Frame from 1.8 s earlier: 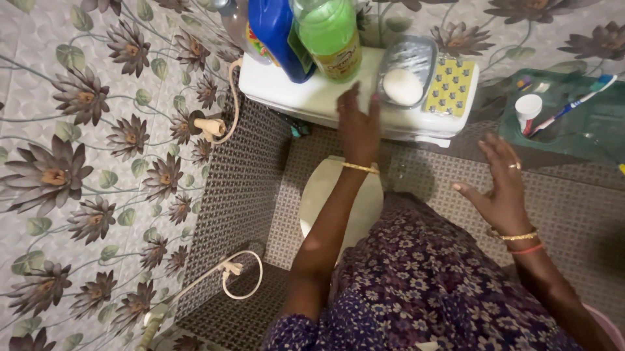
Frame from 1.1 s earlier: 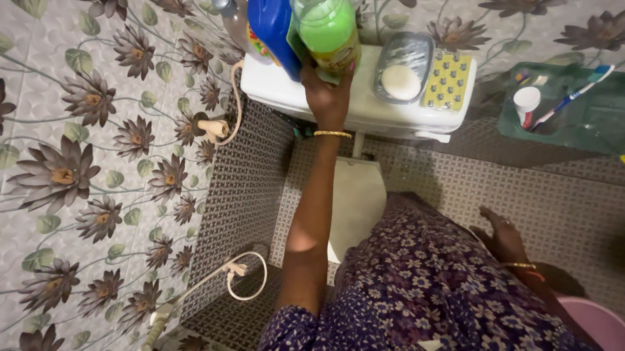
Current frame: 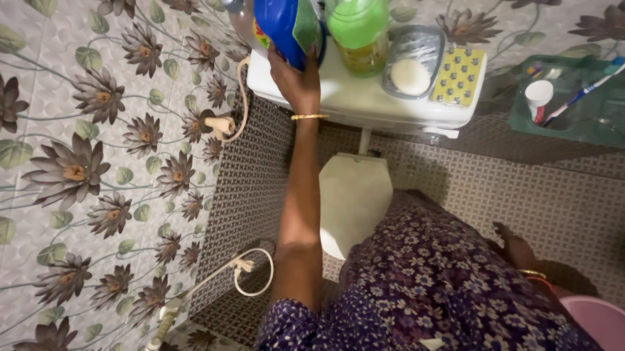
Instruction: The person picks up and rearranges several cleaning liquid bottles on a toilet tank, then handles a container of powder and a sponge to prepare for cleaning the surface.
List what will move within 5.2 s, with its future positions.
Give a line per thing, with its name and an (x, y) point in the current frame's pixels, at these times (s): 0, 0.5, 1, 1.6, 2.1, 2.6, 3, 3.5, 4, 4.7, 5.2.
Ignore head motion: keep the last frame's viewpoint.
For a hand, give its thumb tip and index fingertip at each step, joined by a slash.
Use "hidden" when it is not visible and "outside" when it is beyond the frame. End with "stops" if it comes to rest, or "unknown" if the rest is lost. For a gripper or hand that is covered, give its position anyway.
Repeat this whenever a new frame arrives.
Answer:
blue cleaner bottle with red cap: (290, 21) (303, 22) (309, 41) stops
small yellow bottle with white cap: hidden (275, 43) (277, 44) (289, 58) (296, 64) (296, 64) (296, 64) (296, 64) (296, 64) (297, 66) (271, 62)
clear dish soap bottle with grey cap: (246, 20) (246, 20) (246, 20) (246, 20) (253, 34) (265, 38) (270, 38) (252, 41) (247, 37) (250, 33) (250, 33)
left hand: (310, 47)/(271, 39) (329, 52)/(294, 40) (287, 56)/(264, 48) (298, 68)/(284, 55) (266, 55)/(231, 49) (283, 53)/(255, 41) (294, 65)/(257, 44) (277, 60)/(251, 51) (273, 65)/(239, 51) (306, 75)/(287, 56) (281, 72)/(264, 64)

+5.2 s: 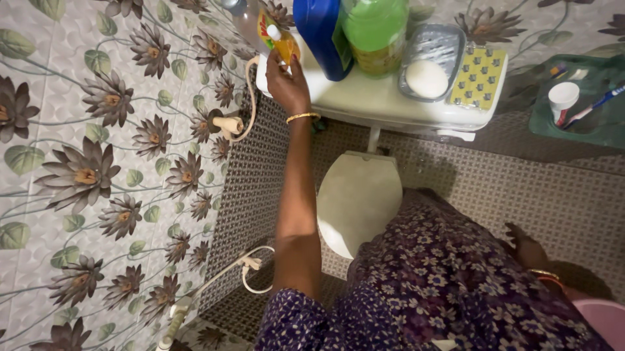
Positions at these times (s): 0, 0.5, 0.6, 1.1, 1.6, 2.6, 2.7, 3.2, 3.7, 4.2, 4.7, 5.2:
clear bottle of green liquid: (376, 26) (376, 26) (376, 26) (376, 26) (376, 26) (368, 10) (366, 10) (361, 11) stops
blue cleaner bottle with red cap: (321, 29) (321, 29) (333, 23) (313, 19) (314, 10) stops
small yellow bottle with white cap: (283, 46) (299, 44) stops
grey container with white soap: (432, 62) (432, 62) (432, 62) (432, 62) (432, 62) (432, 62) (432, 62) (447, 57) (419, 52) stops
yellow patterned packet: (478, 78) (478, 78) (478, 78) (478, 78) (478, 78) (478, 78) (478, 78) (478, 78) (478, 78) (493, 68) (479, 62) (477, 61)
left hand: (293, 57)/(275, 48) (334, 71)/(301, 54) (350, 64)/(314, 46) (338, 55)/(301, 44) (355, 69)/(310, 56) (391, 38)/(334, 22) (390, 44)/(334, 29) (421, 72)/(411, 62) (393, 76)/(383, 62) (506, 114)/(498, 77) (480, 93)/(481, 62) (480, 104)/(477, 72)

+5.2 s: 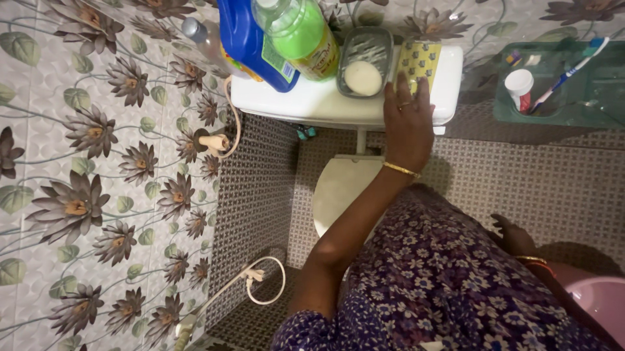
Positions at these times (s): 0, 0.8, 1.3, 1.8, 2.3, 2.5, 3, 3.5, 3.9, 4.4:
clear bottle of green liquid: (299, 33) (299, 33) (299, 33) (299, 33) (299, 38) (308, 37) (324, 38) stops
blue cleaner bottle with red cap: (250, 39) (250, 39) (250, 39) (250, 39) (250, 39) (250, 39) (250, 39) (255, 49) (250, 50) (271, 46)
grey container with white soap: (365, 62) (365, 62) (370, 67) (384, 68) stops
yellow patterned packet: (417, 68) (430, 70) stops
left hand: (433, 105)/(422, 77) (412, 107)/(381, 84) (374, 89)/(339, 72) (351, 89)/(307, 81) (335, 67)/(288, 61) (341, 68)/(295, 62) (354, 74)/(308, 64) (300, 80)/(264, 83) (284, 69)/(253, 72) (307, 73)/(281, 71)

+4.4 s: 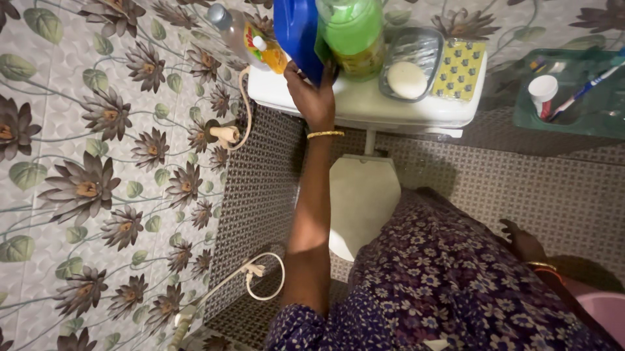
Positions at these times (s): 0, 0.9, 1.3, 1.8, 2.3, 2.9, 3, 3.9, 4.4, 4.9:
small yellow bottle with white cap: (270, 56) (275, 60) (293, 69) (294, 69) (294, 69) (294, 69) (294, 69) (294, 69) (296, 70) (273, 53)
clear dish soap bottle with grey cap: (238, 36) (238, 36) (238, 36) (237, 39) (263, 50) (264, 52) (262, 52) (242, 40) stops
left hand: (329, 63)/(303, 60) (290, 68)/(276, 67) (300, 81)/(281, 64) (262, 55)/(225, 47) (289, 69)/(272, 55) (293, 75)/(265, 57) (290, 73)/(264, 59) (281, 87)/(248, 71) (307, 76)/(289, 62) (289, 66)/(267, 57)

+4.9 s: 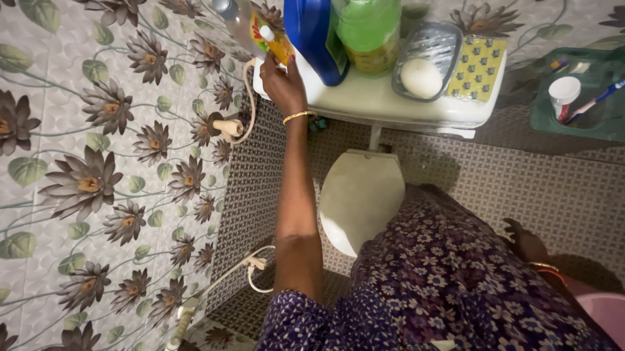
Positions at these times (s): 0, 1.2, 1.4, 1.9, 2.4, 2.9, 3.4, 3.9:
clear bottle of green liquid: (369, 27) (369, 27) (369, 27) (362, 29) (341, 32) (327, 32) stops
blue cleaner bottle with red cap: (314, 33) (304, 20) (282, 18) stops
grey container with white soap: (427, 61) (427, 61) (427, 61) (427, 61) (427, 61) (427, 61) (387, 87) (402, 82)
left hand: (293, 59)/(271, 50) (329, 54)/(287, 41) (334, 65)/(292, 54) (379, 65)/(337, 29) (359, 68)/(318, 44) (338, 73)/(308, 58) (343, 88)/(314, 75) (385, 99)/(376, 78)
right hand: (495, 235)/(501, 213) (482, 218)/(486, 199) (461, 185)/(461, 163) (363, 71)/(374, 5) (351, 68)/(362, 17) (343, 79)/(359, 29) (409, 97)/(446, 34) (407, 113)/(437, 52)

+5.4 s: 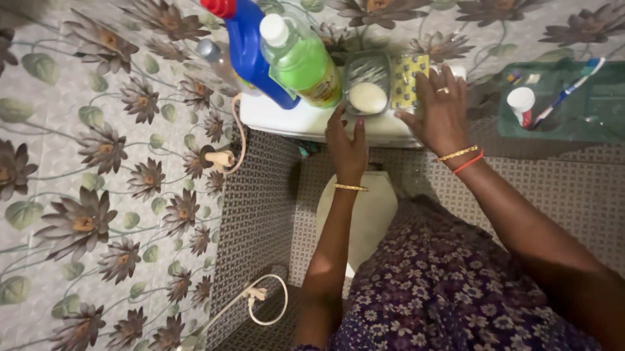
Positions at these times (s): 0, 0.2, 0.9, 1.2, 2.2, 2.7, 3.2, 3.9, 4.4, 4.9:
grey container with white soap: (367, 84) (366, 83) (373, 76) (373, 74) (377, 71) (369, 75) (369, 75) (364, 76) (365, 84) (380, 123)
yellow patterned packet: (409, 82) (408, 80) (416, 71) (416, 71) (423, 67) (414, 63) stops
left hand: (361, 119)/(343, 104) (360, 119)/(342, 103) (358, 103)/(349, 97) (357, 108)/(349, 99) (357, 97)/(352, 91) (353, 101)/(355, 94) (352, 101)/(351, 92) (349, 100)/(348, 92) (347, 111)/(351, 103) (356, 141)/(361, 134)
right hand: (398, 115)/(421, 74) (397, 122)/(419, 77) (402, 164)/(400, 149) (420, 131)/(421, 110) (409, 130)/(416, 94) (409, 165)/(407, 140) (407, 164)/(405, 139) (409, 171)/(404, 144) (409, 167)/(404, 145) (415, 156)/(416, 127)

